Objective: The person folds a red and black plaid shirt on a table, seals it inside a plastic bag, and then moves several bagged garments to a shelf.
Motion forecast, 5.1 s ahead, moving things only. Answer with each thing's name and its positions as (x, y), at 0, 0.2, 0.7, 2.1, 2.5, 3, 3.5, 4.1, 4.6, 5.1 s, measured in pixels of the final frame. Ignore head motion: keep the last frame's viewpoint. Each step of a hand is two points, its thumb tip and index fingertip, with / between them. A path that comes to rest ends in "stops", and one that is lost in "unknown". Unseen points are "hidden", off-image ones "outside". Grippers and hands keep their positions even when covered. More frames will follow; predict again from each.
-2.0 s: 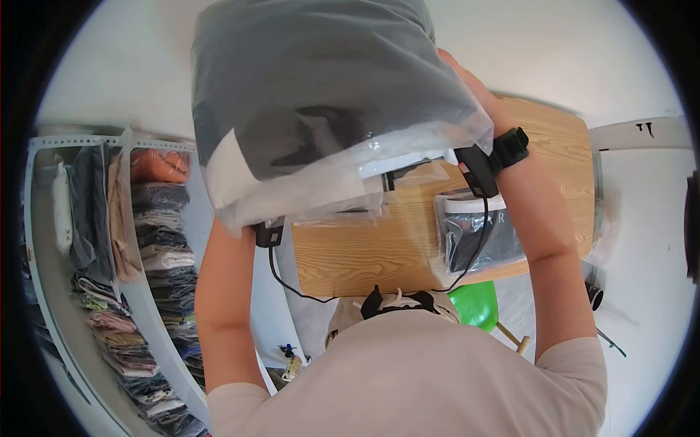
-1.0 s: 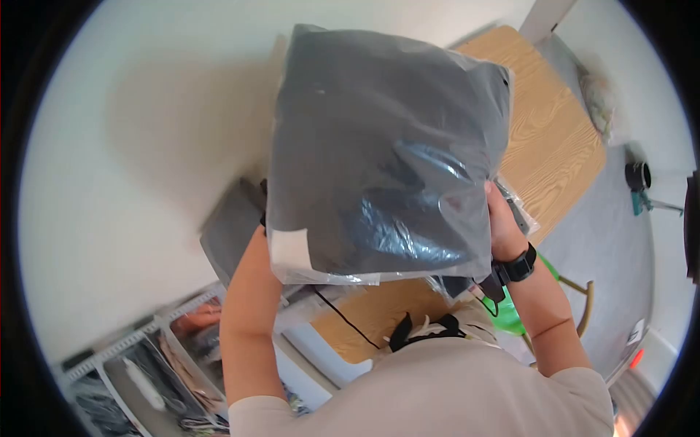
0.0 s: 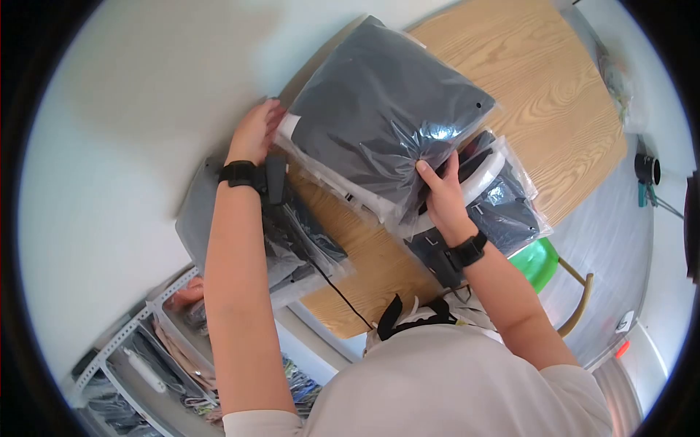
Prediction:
dark gray bagged garment with white label: (383, 115) (374, 106) (354, 93) stops
thick stack of bagged gray garments and jeans: (260, 232) (260, 232) (260, 232) (274, 219) (283, 234) (321, 286) (325, 294) (309, 322) (324, 307) (332, 307)
left hand: (273, 99)/(280, 101) (275, 105)/(265, 101) (336, 339)/(339, 325) (278, 302)/(291, 290) (281, 302)/(293, 289) (297, 330)/(304, 318) (296, 341)/(302, 325) (300, 344)/(299, 331) (302, 335)/(307, 324) (299, 340)/(308, 330)
right hand: (419, 165)/(438, 142) (404, 158)/(428, 136) (392, 188)/(416, 166) (319, 184)/(320, 186) (326, 227)/(326, 226) (357, 311)/(355, 307) (393, 316)/(389, 315) (316, 332)/(329, 298) (315, 249)/(334, 239) (338, 240)/(347, 244)

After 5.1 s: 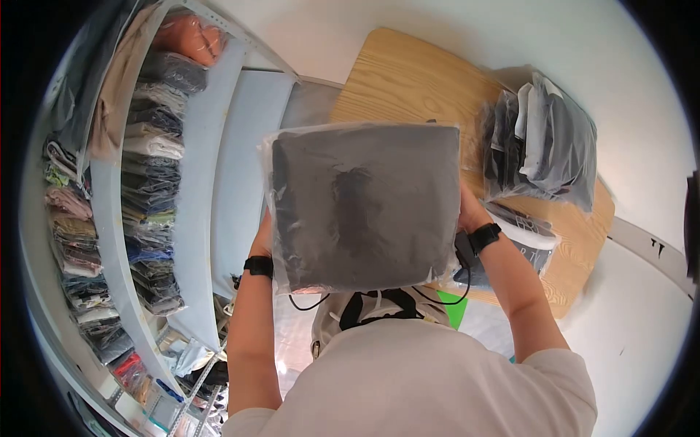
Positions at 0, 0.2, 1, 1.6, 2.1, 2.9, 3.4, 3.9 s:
thick stack of bagged gray garments and jeans: (363, 208) (367, 220) (232, 308) hidden hidden hidden hidden hidden
left hand: (280, 203)/(289, 203) (279, 217)/(290, 210) (170, 342)/(166, 300) unknown
right hand: (447, 171)/(426, 178) (440, 194)/(424, 193) (422, 303)/(388, 299) unknown

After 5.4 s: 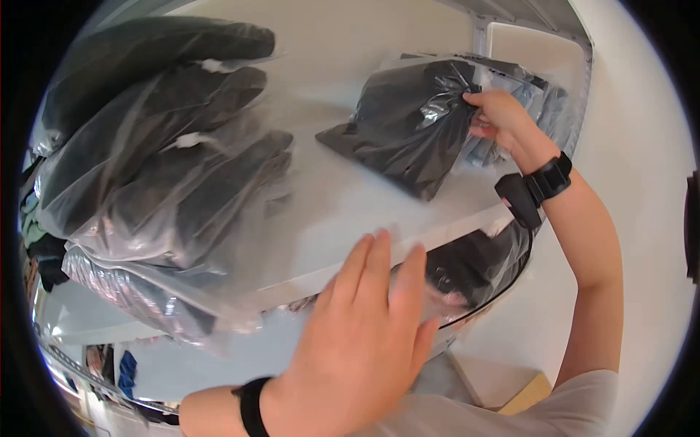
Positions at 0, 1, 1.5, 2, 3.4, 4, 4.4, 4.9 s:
thick stack of bagged gray garments and jeans: (164, 175) (164, 175) (164, 175) (164, 175) (164, 175) (164, 175) (164, 175) (146, 182)
small black bagged garment: (407, 126) (428, 94) (425, 89) (398, 103) (428, 96) (394, 96) (389, 115) (387, 89)
row of thin bagged dark garments: (514, 98) (514, 98) (502, 108) (487, 103) (487, 96) stops
left hand: (429, 330)/(413, 260) (436, 146)/(408, 128) (447, 140)/(408, 130) (450, 136)/(404, 138) (423, 102)/(395, 122) (472, 173)/(452, 146) (135, 325)/(94, 278) unknown
right hand: (464, 94)/(467, 99) (536, 102)/(521, 92) (500, 108)/(493, 92) (526, 99)/(527, 82) (462, 47)/(455, 42) (414, 112)/(407, 98) (389, 75)/(382, 67) (247, 90)/(243, 119)

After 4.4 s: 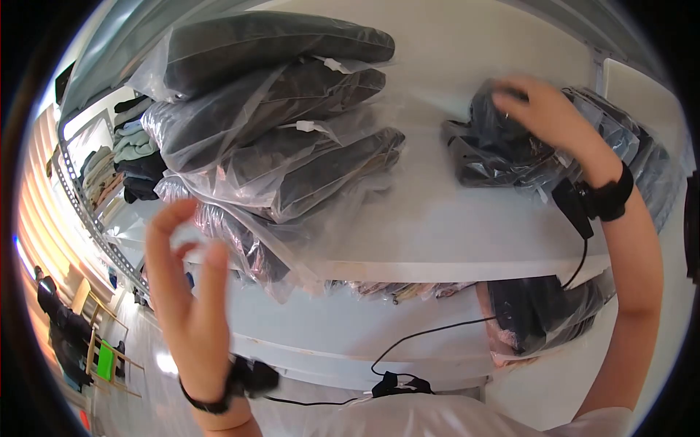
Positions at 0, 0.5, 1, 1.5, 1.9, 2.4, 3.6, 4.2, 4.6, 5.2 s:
thick stack of bagged gray garments and jeans: (268, 147) (264, 142) (245, 158) (238, 170) (312, 137) (451, 102) (269, 131) (358, 108) (437, 110) (447, 118)
small black bagged garment: (498, 140) (499, 114) (499, 114) (499, 114) (499, 114) (499, 114) (499, 114) (499, 114) (499, 114) (518, 132)
left hand: (223, 249)/(198, 204) (105, 126)/(108, 101) (142, 213)/(159, 209) (171, 243)/(166, 190) (213, 200)/(211, 156) (322, 102)/(337, 84) (180, 135)/(205, 130) (259, 105)/(291, 111) (309, 89)/(343, 104) (310, 94)/(338, 107)
right hand: (503, 100)/(499, 91) (371, 83)/(365, 108) (343, 126)/(340, 143) (332, 129)/(320, 147) (426, 105)/(398, 118) (537, 95)/(513, 94) (351, 38)/(361, 42) (463, 36)/(403, 56) (522, 78)/(485, 92) (534, 133)/(535, 125)

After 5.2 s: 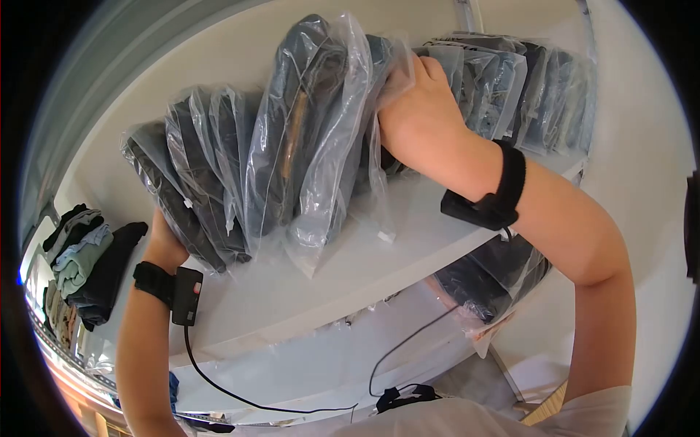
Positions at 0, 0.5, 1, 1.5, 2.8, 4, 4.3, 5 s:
thick stack of bagged gray garments and jeans: (268, 158) (254, 153) (296, 137) (283, 149) (268, 156) (224, 166) (237, 168) hidden
small black bagged garment: (369, 122) (394, 123) (420, 122) (415, 95) hidden hidden hidden hidden
left hand: (167, 183)/(198, 180) (173, 184)/(202, 181) (201, 154)/(237, 157) (186, 156)/(223, 154) (188, 153)/(212, 154) (210, 235)/(191, 180) (195, 206)/(164, 163) outside/(321, 387)
right hand: (381, 115)/(381, 106) (334, 81)/(335, 69) (381, 69)/(374, 59) (354, 148)/(345, 171) (234, 194)/(192, 141) (226, 262)/(216, 199) (257, 372)/(235, 312) outside

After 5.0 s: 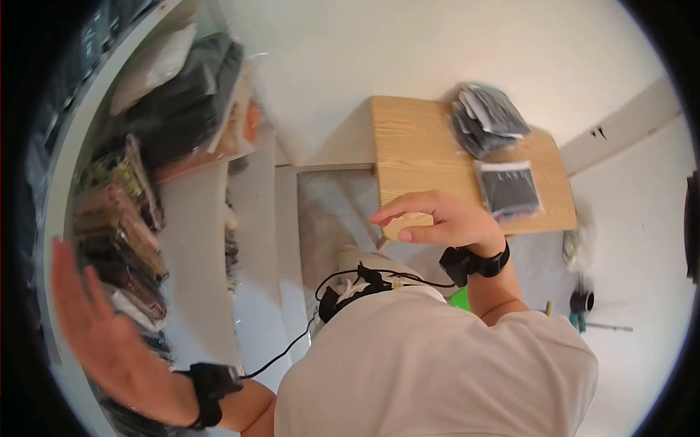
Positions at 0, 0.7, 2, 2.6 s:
dark gray bagged garment with white label: (494, 109) (494, 109) (486, 119) (444, 137)
pile of bagged black garments: (476, 133) (476, 133) (470, 151) (442, 186)
left hand: (110, 321)/(51, 263) (458, 165)/(453, 134) (465, 119)/(466, 126) (418, 146)/(419, 154)
right hand: (400, 238)/(379, 220) (542, 203)/(533, 191) (510, 115)/(502, 124) (481, 125)/(470, 130)

